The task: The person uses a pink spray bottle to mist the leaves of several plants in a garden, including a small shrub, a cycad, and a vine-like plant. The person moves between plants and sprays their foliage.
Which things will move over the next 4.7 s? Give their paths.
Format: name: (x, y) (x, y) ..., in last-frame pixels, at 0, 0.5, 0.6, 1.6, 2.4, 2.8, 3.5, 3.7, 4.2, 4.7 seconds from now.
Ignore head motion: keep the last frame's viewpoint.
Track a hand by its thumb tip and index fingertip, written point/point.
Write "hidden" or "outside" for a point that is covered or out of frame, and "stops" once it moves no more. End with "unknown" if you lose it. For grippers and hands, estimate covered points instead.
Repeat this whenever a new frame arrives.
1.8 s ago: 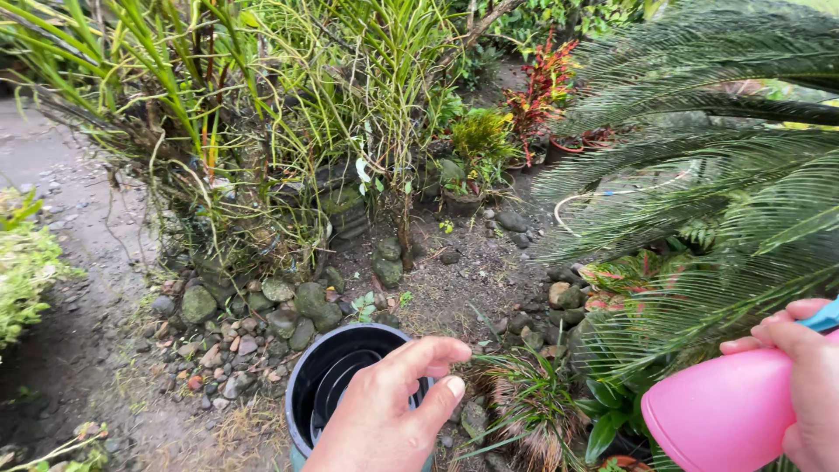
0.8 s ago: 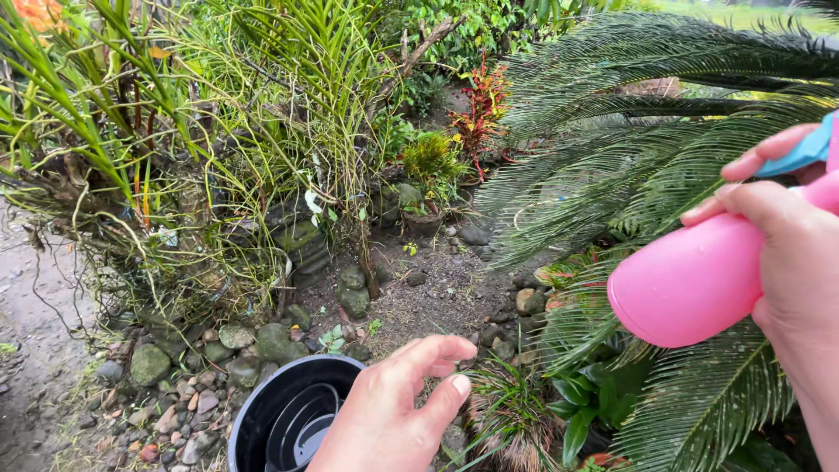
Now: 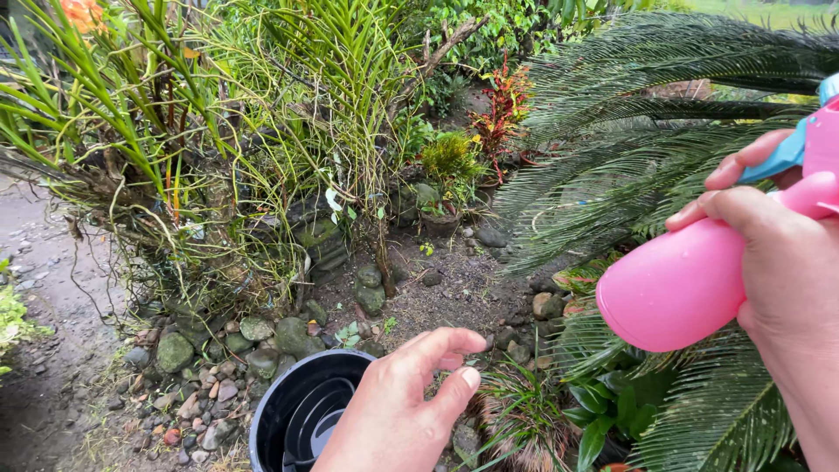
pink spray bottle: (711, 267) (699, 263) (697, 266) (636, 275) (633, 286) (647, 315) (610, 321) (665, 341) (713, 369) (712, 374)
left hand: (473, 377)/(475, 340) (472, 366)/(472, 330) (472, 367)/(472, 335) (445, 359)/(450, 324) (431, 344)/(438, 314) (427, 342)/(438, 311) (461, 353)/(469, 329) (515, 351)/(521, 326) (568, 357)/(576, 334) (566, 357)/(574, 328)
right hand: (712, 199)/(751, 151) (705, 199)/(738, 154) (703, 203)/(735, 159) (623, 224)/(642, 185) (639, 230)/(664, 199) (656, 253)/(683, 231) (603, 265)/(630, 233) (656, 282)/(683, 255) (707, 308)/(740, 276) (709, 315)/(741, 286)

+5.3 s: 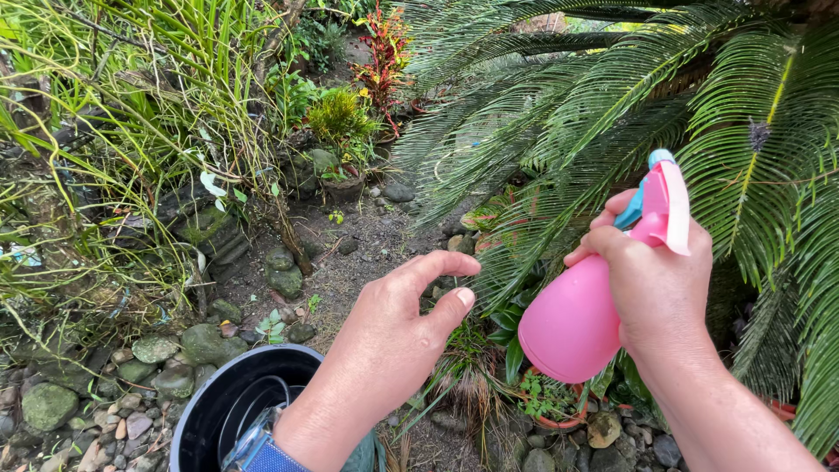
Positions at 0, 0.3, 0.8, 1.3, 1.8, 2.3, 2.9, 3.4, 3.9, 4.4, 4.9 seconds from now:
pink spray bottle: (596, 291) (607, 297) (616, 301) (616, 302) (565, 303) (470, 281) (275, 333) (156, 400) (100, 348) (95, 303) outside
left hand: (464, 302)/(466, 269) (462, 302)/(462, 275) (471, 297)/(472, 269) (469, 305)/(470, 274) (367, 325)/(372, 294) (196, 342)/(214, 307) outside outside outside outside outside
right hand: (590, 239)/(609, 212) (605, 238)/(623, 212) (613, 245)/(636, 221) (614, 243)/(636, 220) (559, 239)/(582, 216) (466, 224)/(491, 193) (252, 249)/(274, 228) (118, 323)/(155, 301) (59, 304)/(81, 254) (76, 272)/(78, 235) outside

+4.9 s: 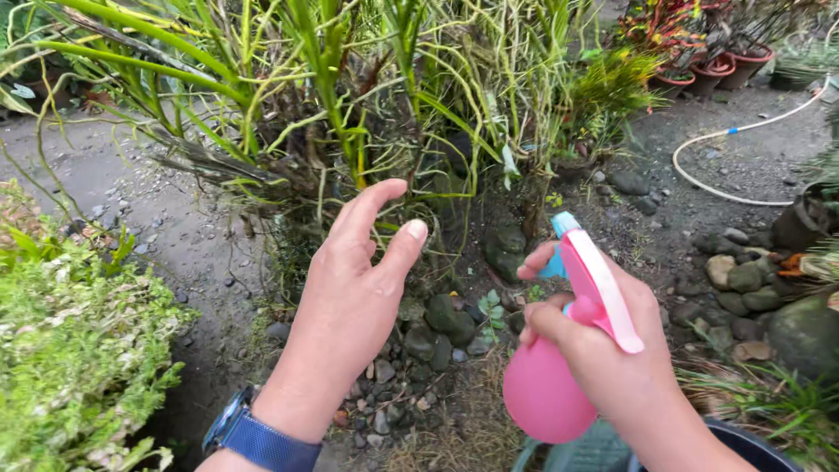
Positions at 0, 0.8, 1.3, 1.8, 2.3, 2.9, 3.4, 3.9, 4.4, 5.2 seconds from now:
pink spray bottle: (561, 354) (395, 282) (378, 278) (386, 276) (398, 257) (432, 255) (454, 273) (436, 262) (402, 259) (406, 245)
left hand: (416, 226)/(397, 187) (301, 180)/(298, 149) (285, 182)/(283, 150) (295, 182)/(291, 149) (297, 153)/(287, 121) (312, 147)/(305, 120) (328, 161)/(317, 135) (304, 145)/(295, 120) (319, 186)/(324, 169) (375, 212)/(359, 193)
right hand: (538, 316)/(532, 273) (382, 252)/(382, 231) (365, 248)/(364, 229) (372, 244)/(372, 225) (380, 227)/(379, 214) (408, 228)/(405, 216) (425, 246)/(421, 238) (406, 233)/(401, 223) (376, 229)/(375, 221) (379, 222)/(379, 215)

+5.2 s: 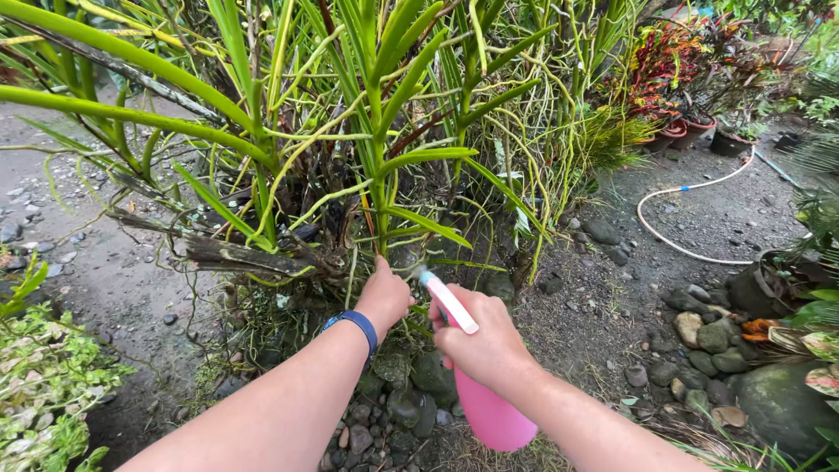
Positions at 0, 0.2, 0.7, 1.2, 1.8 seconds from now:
left hand: (400, 288)/(376, 259) (401, 291)/(377, 263) (410, 286)/(415, 278) (416, 262)/(419, 260) (403, 262)/(409, 273)

